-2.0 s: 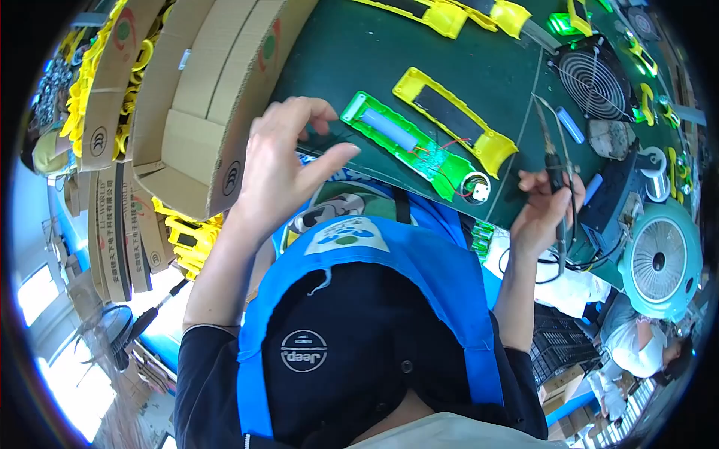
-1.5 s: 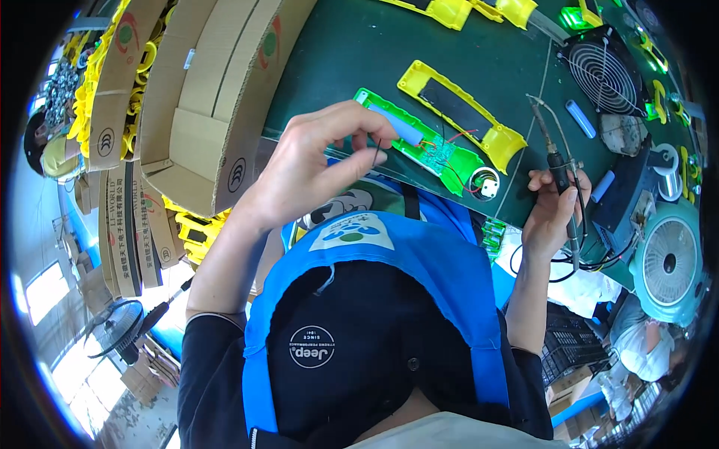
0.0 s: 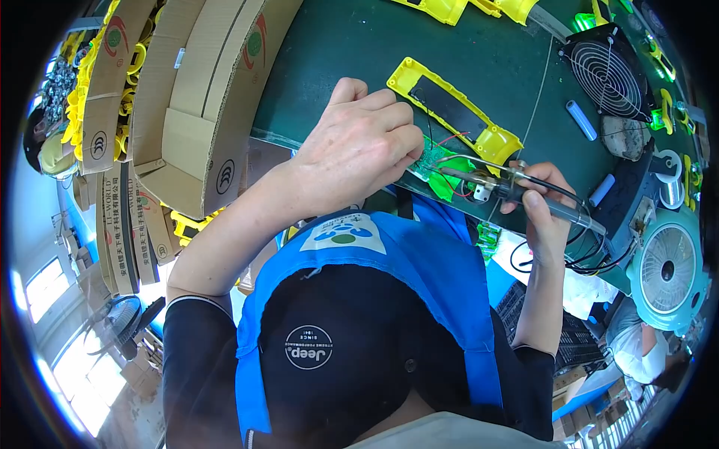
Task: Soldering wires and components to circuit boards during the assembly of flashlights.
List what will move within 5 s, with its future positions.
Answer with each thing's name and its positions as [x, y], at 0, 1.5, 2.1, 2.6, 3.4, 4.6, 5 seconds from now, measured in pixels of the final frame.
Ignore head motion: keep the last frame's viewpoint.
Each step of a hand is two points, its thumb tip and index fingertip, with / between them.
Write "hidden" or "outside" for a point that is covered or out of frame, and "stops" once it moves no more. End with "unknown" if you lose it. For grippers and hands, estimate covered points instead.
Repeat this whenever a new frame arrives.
soldering iron: [511, 191] [552, 171] [537, 173] [588, 204] [635, 233] [570, 187] [566, 180]
green flashlight body with circuit board: [429, 163] [377, 117] [377, 117] [377, 117] [377, 117] [434, 162] [493, 27]
yellow flashlight cover with solar panel: [454, 112] [471, 143] [482, 151] [487, 150] [489, 147] [454, 128] outside
left hand: [402, 154]/[407, 153] [450, 137]/[456, 136] [450, 139]/[450, 137] [454, 140]/[458, 136] [463, 134]/[458, 134] [401, 123]/[416, 93] [422, 30]/outside
right hand: [524, 192]/[523, 180] [570, 168]/[560, 161] [546, 168]/[545, 162] [604, 217]/[596, 201] [634, 224]/[645, 226] [564, 197]/[577, 184] [563, 197]/[571, 184]

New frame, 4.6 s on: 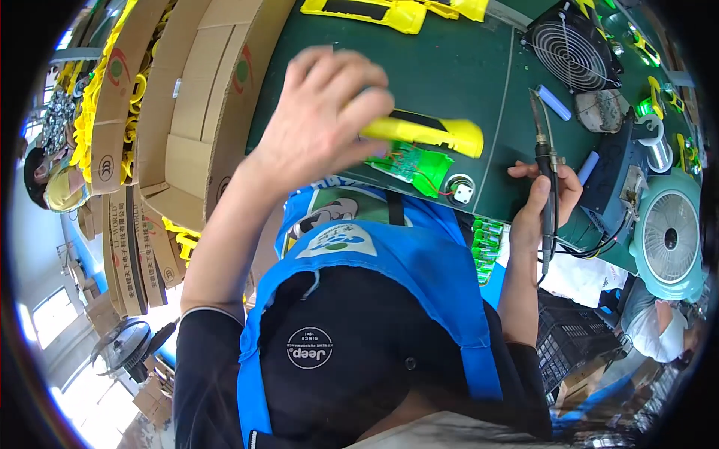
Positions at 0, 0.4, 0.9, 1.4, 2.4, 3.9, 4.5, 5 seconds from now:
soldering iron: [545, 166] [546, 158] [540, 152] [557, 174] [623, 302] hidden hidden hidden
green flashlight body with circuit board: [404, 163] [439, 24] outside stops
yellow flashlight cover with solar panel: [416, 127] outside outside stops
empty cardboard tray: [208, 107] [208, 107] [208, 107] [214, 85] [192, 112] outside [267, 324] [203, 422]
left hand: [369, 131]/[377, 101] [376, 44]/[368, 3] outside [167, 96]/[170, 90] [174, 42]/[172, 37] [169, 310]/[159, 272] [287, 333]/[303, 327] [165, 248]/[167, 241]
right hand: [539, 176]/[552, 162] [538, 177]/[547, 164] [534, 174]/[541, 161] [553, 176]/[557, 160] [602, 290]/[609, 272] [484, 99]/[480, 93] [483, 100]/[481, 97] [467, 114]/[465, 111]

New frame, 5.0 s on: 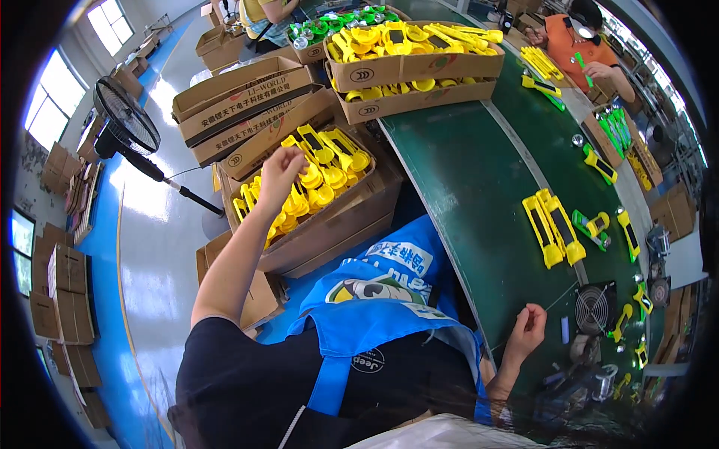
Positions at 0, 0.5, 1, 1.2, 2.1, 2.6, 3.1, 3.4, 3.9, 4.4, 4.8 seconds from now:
cardboard tray of green flashlight bodies: hidden hidden hidden hidden hidden hidden hidden [623, 425] [450, 215] [439, 191] [444, 157]
left hand: [301, 154]/[303, 153] [326, 147]/[327, 149] [540, 213]/[545, 203] [532, 188]/[536, 178] [662, 178]/[657, 191] unknown
right hand: [528, 307]/[528, 305] [476, 290]/[482, 284] [640, 341]/[663, 331] unknown

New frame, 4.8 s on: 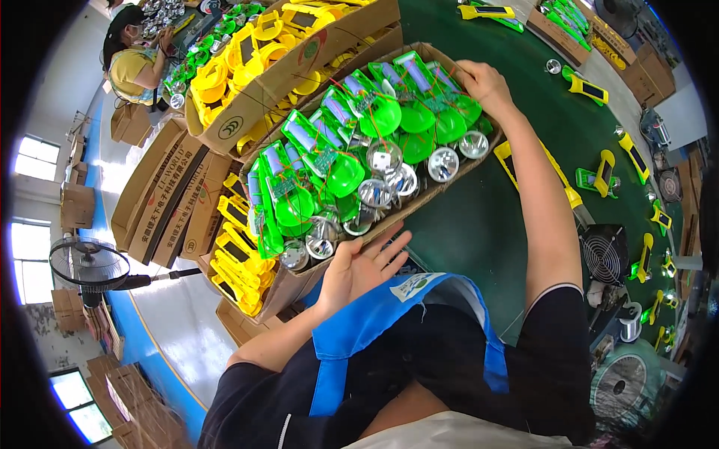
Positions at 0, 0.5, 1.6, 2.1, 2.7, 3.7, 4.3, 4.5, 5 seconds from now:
soldering iron: [591, 326] [591, 326] [591, 326] [591, 326] [591, 326] [591, 326] [597, 327] [597, 333] [539, 256]
bunch of yellow flashlight covers: hidden hidden [342, 17] [326, 16] [436, 7] [526, 218] [515, 210] stops
yellow flashlight cover with solar panel: hidden hidden hidden hidden hidden hidden [550, 173] [493, 280] [508, 255]
left hand: [361, 238]/[392, 219] [389, 241]/[418, 229] [325, 20]/outside [314, 14]/outside outside [539, 241]/[563, 218] [563, 195]/[577, 190] [512, 292]/[529, 287] [327, 79]/[338, 64]
right hand: [460, 71]/[456, 69] [511, 211]/[527, 181] [527, 192]/[533, 172] [534, 191]/[539, 170] [552, 202]/[566, 187] [567, 425]/[562, 427] [598, 336]/[603, 319] [585, 362]/[599, 335] [538, 270]/[545, 259]

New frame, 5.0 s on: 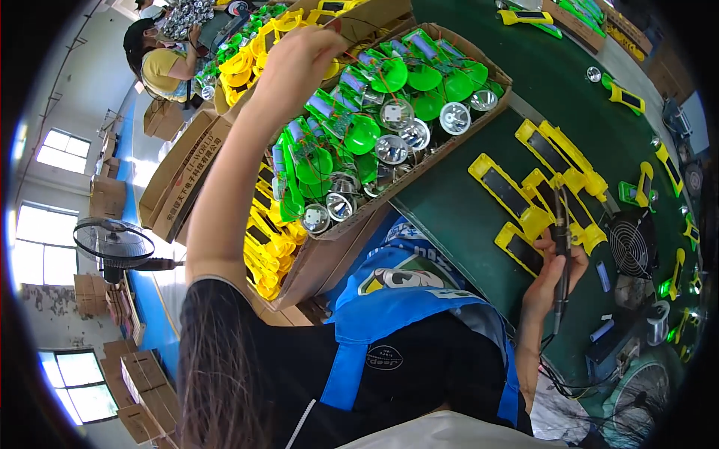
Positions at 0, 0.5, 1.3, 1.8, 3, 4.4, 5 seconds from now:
soldering iron: [562, 241] [580, 235] [555, 336] [544, 329] [540, 322] [557, 286] [556, 287]
green flashlight body with circuit board: [371, 67] [399, 51] [515, 264] [501, 275] stops
left hand: [342, 59]/[352, 45] [363, 50]/[380, 32] [502, 265]/[525, 258] [512, 269]/[518, 267] [513, 263]/[513, 262] [511, 233]/[510, 232] [513, 235]/[516, 233]
right hand: [561, 256]/[568, 246] [578, 243]/[584, 237] [567, 349]/[567, 339] [552, 331]/[552, 329] [543, 329]/[549, 325] [539, 296]/[561, 286] [565, 284]/[564, 283]

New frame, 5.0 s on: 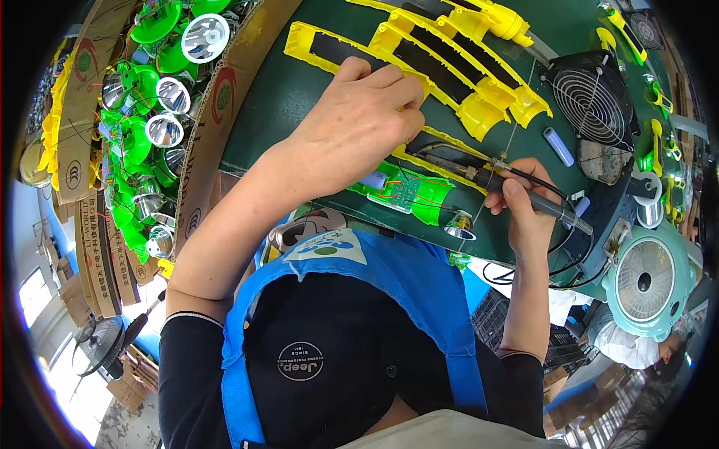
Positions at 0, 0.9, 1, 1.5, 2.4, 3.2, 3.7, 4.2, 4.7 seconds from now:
soldering iron: [494, 182] [499, 190] [501, 189] [513, 193] [524, 199] [520, 185] [530, 200] [501, 191] [520, 205]
yellow flashlight cover with solar panel: [444, 155] [444, 155] [444, 155] [444, 155] [445, 163] [467, 169] [467, 169] [467, 169] [459, 168]
left hand: [397, 134]/[399, 129] [395, 134]/[401, 130] [395, 134]/[401, 130] [398, 133]/[400, 130] [432, 167]/[442, 164] [429, 161]/[430, 160] [429, 162]/[431, 161] [433, 159]/[432, 158] [439, 159]/[424, 153]
right hand: [507, 178]/[505, 173] [507, 185]/[508, 176] [514, 190]/[514, 179] [529, 208]/[524, 189] [545, 218]/[532, 193] [529, 178]/[526, 173] [540, 197]/[537, 189] [482, 217]/[508, 198] [509, 231]/[530, 210]

